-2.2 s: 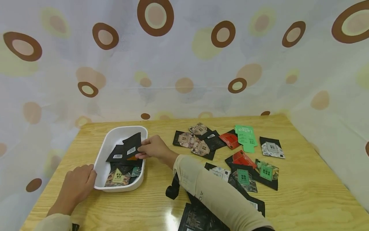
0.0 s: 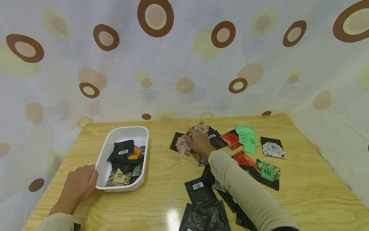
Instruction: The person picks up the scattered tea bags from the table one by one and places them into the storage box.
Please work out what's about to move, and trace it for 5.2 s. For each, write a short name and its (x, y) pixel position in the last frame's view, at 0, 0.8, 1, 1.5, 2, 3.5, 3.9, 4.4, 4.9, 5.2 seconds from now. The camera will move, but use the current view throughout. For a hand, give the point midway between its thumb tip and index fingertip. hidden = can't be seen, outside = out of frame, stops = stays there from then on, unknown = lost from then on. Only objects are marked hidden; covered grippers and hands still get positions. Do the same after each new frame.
pink floral tea bag: (182, 144) (164, 140) (153, 141) (134, 149) (137, 144) (133, 145) stops
black tea bag with barcode: (199, 191) (199, 191) (199, 191) (199, 191) (199, 191) (199, 191) (198, 190) (198, 190) (192, 192) (193, 191)
right hand: (189, 137) (174, 135) (165, 136) (144, 146) (147, 142) (212, 179) (205, 185) (203, 191) (198, 189) (201, 189)

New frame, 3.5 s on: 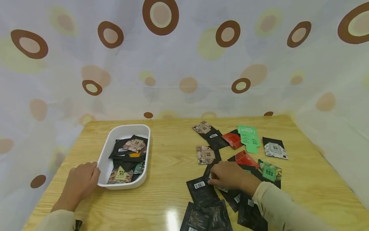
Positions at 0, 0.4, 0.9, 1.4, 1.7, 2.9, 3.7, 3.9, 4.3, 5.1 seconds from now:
black tea bag with barcode: (201, 191) (200, 189) (199, 189) (194, 191) (195, 190) (146, 159) (125, 168) (121, 169) stops
black tea bag with barcode: (219, 216) (219, 216) (219, 216) (219, 216) (219, 216) (219, 216) (219, 216) (219, 216) (219, 216) (208, 209)
right hand: (214, 178) (207, 184) (205, 190) (200, 188) (203, 188) (160, 153) (137, 159) (145, 159) (185, 176) (200, 200)

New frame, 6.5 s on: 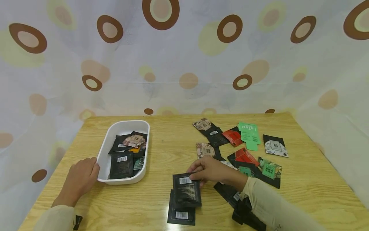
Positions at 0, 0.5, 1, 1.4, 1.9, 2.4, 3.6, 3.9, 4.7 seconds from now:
black tea bag with barcode: (187, 190) (140, 152) (129, 165) stops
black tea bag with barcode: (182, 212) (182, 212) (182, 212) (182, 212) (182, 212) (182, 207) (167, 196) (156, 174) (131, 148)
right hand: (193, 172) (154, 141) (150, 142) (167, 145) (185, 173) (180, 190) (177, 183) (168, 164) (146, 145)

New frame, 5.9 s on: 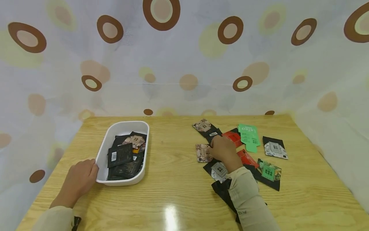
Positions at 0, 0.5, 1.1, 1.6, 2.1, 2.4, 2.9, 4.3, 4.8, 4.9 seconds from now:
pink floral tea bag: (205, 153) (202, 153) (188, 143) (149, 146) (133, 163) (125, 162) stops
black tea bag with barcode: (214, 134) (214, 134) (214, 134) (214, 134) (214, 134) (214, 134) (213, 137) (224, 133) (168, 137) (152, 146)
right hand: (214, 150) (212, 153) (198, 138) (163, 143) (143, 152) (151, 142) (217, 129) (231, 131) (185, 137) (169, 143)

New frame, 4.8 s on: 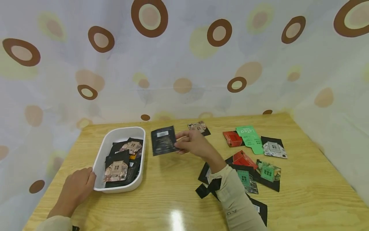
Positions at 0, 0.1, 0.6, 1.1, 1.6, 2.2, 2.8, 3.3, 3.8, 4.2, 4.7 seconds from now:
black tea bag with barcode: (164, 141) (147, 150) (127, 159) (129, 164) stops
pink floral tea bag: (198, 128) (198, 128) (198, 128) (198, 128) (197, 129) (195, 130) (184, 127) (166, 134) (149, 144) (133, 153) (117, 167)
right hand: (181, 140) (165, 147) (142, 158) (188, 127) (202, 127) (201, 130) (192, 129) (177, 135) (162, 138) (146, 146) (163, 144)

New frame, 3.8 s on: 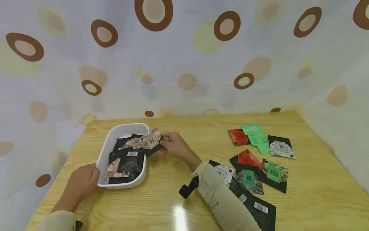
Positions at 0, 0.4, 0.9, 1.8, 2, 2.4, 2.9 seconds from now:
pink floral tea bag: (152, 142) (136, 150) (120, 163) stops
red and black tea bag: (238, 137) (238, 137) (238, 137) (236, 136) (234, 136) (232, 138) (209, 135)
right hand: (165, 136) (149, 143) (166, 142) (242, 139) (240, 140) (239, 140) (222, 131)

